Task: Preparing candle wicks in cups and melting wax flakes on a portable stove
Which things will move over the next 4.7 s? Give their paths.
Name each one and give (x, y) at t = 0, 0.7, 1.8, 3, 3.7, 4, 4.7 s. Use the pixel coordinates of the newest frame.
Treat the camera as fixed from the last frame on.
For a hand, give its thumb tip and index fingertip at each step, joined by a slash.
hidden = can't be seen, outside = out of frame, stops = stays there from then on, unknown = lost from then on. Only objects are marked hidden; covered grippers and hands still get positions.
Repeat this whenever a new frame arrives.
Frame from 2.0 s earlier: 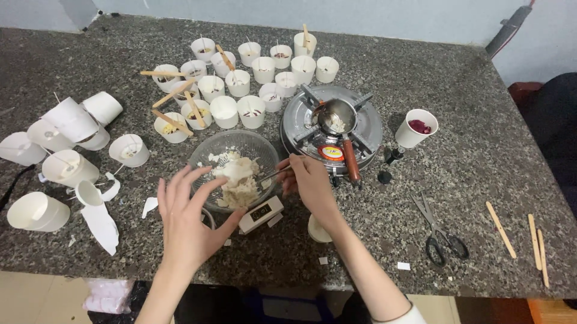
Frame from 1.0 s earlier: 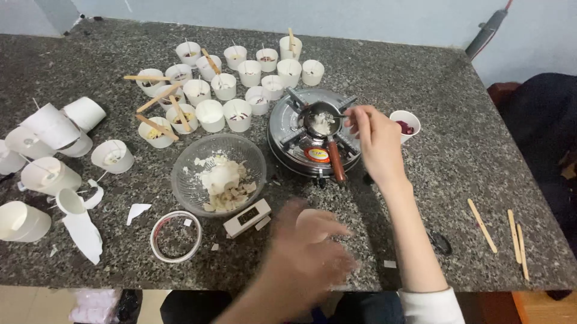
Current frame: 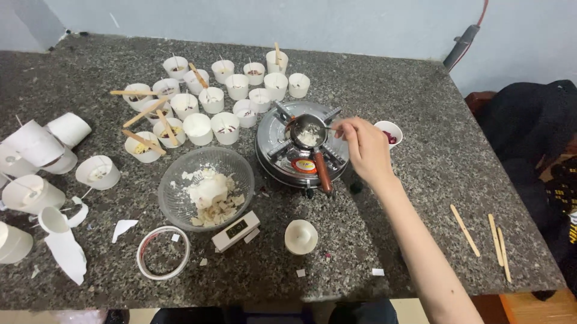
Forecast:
metal spoon: (325, 129) (325, 128) (325, 123) (322, 117) (322, 118) (310, 128) (321, 126)
small steel melting pot with wooden handle: (308, 134) (308, 134) (306, 131) (303, 120) stops
left hand: outside/(436, 317) (345, 180)/(307, 163) (292, 165)/(282, 166) (286, 153)/(279, 151) stops
right hand: (346, 124)/(335, 130) (352, 123)/(339, 127) (351, 124)/(338, 126) (343, 111)/(332, 117) (347, 114)/(332, 118) (332, 121)/(321, 126) (343, 110)/(328, 122)

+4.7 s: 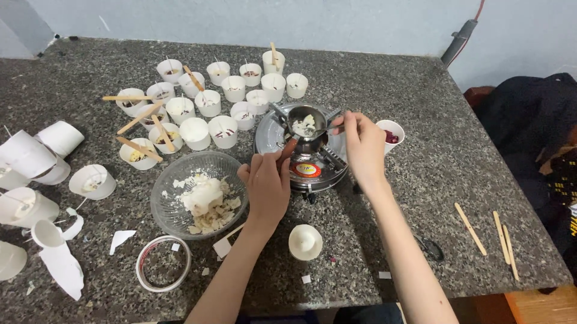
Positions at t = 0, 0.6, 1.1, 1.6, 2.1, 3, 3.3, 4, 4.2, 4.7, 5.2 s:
right hand: (348, 112)/(333, 124) (341, 121)/(332, 123) (356, 115)/(338, 124) (342, 124)/(329, 131) (355, 109)/(338, 125) (346, 121)/(330, 128) (352, 122)/(335, 131) (358, 105)/(339, 124) (354, 107)/(335, 121) (361, 128)/(341, 135) (346, 126)/(331, 135)

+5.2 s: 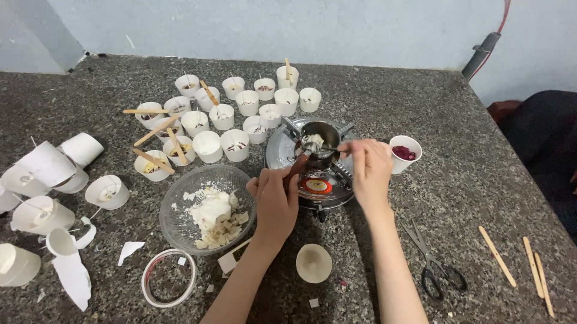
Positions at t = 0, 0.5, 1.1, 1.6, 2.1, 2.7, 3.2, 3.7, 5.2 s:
metal spoon: (330, 148) (326, 150) (338, 146) (337, 152) (341, 137) (338, 147) (340, 151) (339, 142) (333, 150)
right hand: (358, 142)/(342, 151) (346, 152)/(336, 157) (361, 147)/(353, 153) (367, 133)/(348, 148) (367, 137)/(353, 139) (360, 142)/(352, 150) (368, 133)/(354, 147) (358, 142)/(350, 146) (347, 150)/(341, 154)

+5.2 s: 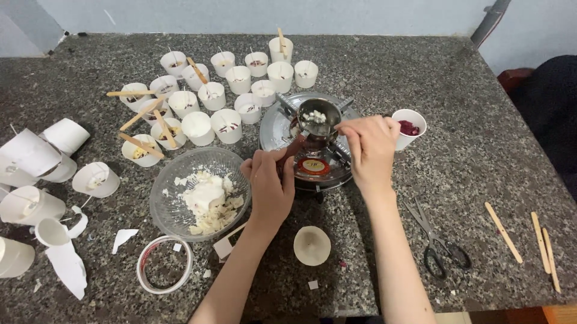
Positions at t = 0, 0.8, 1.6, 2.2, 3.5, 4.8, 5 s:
metal spoon: (329, 127) (333, 127) (336, 131) (335, 120) (334, 121) (333, 115) (328, 124)
right hand: (344, 126)/(339, 131) (352, 126)/(344, 129) (367, 111)/(350, 128) (355, 117)/(346, 119) (371, 109)/(350, 118) (358, 117)/(345, 121) (356, 118)/(343, 125)

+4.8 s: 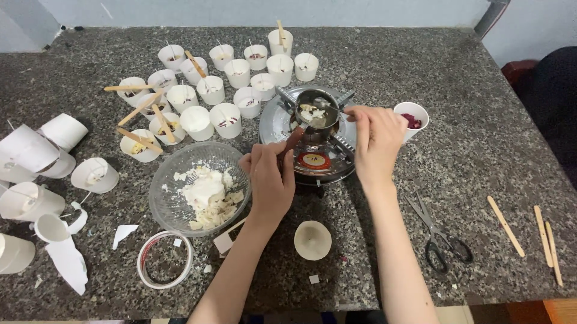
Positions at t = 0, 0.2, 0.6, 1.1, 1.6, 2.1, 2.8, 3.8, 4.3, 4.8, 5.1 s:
metal spoon: (334, 108) (328, 117) (338, 117) (328, 122) (315, 127) (329, 112) (332, 120) (343, 106) (341, 116) (339, 110) (332, 109)
right hand: (359, 109)/(346, 114) (357, 111)/(344, 118) (378, 101)/(355, 114) (357, 107)/(336, 123) (329, 132)/(322, 137) (353, 122)/(340, 118) (364, 103)/(343, 118) (369, 109)/(352, 113) (378, 103)/(354, 116) (376, 100)/(351, 111) (362, 110)/(342, 119)

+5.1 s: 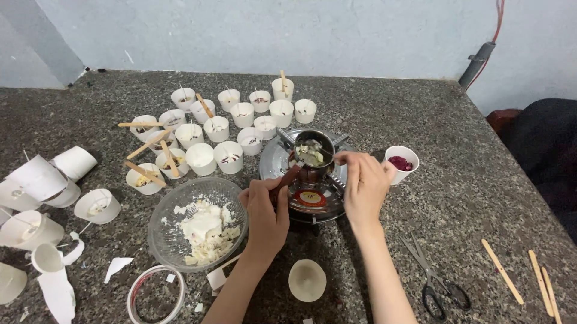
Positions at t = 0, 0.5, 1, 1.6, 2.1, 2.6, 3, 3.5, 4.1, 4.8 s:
right hand: (353, 155)/(336, 162) (353, 158)/(343, 165) (364, 148)/(339, 163) (355, 150)/(339, 153) (363, 152)/(346, 159) (362, 148)/(343, 156) (365, 145)/(344, 150) (369, 147)/(350, 158) (360, 146)/(342, 154) (356, 148)/(339, 159)

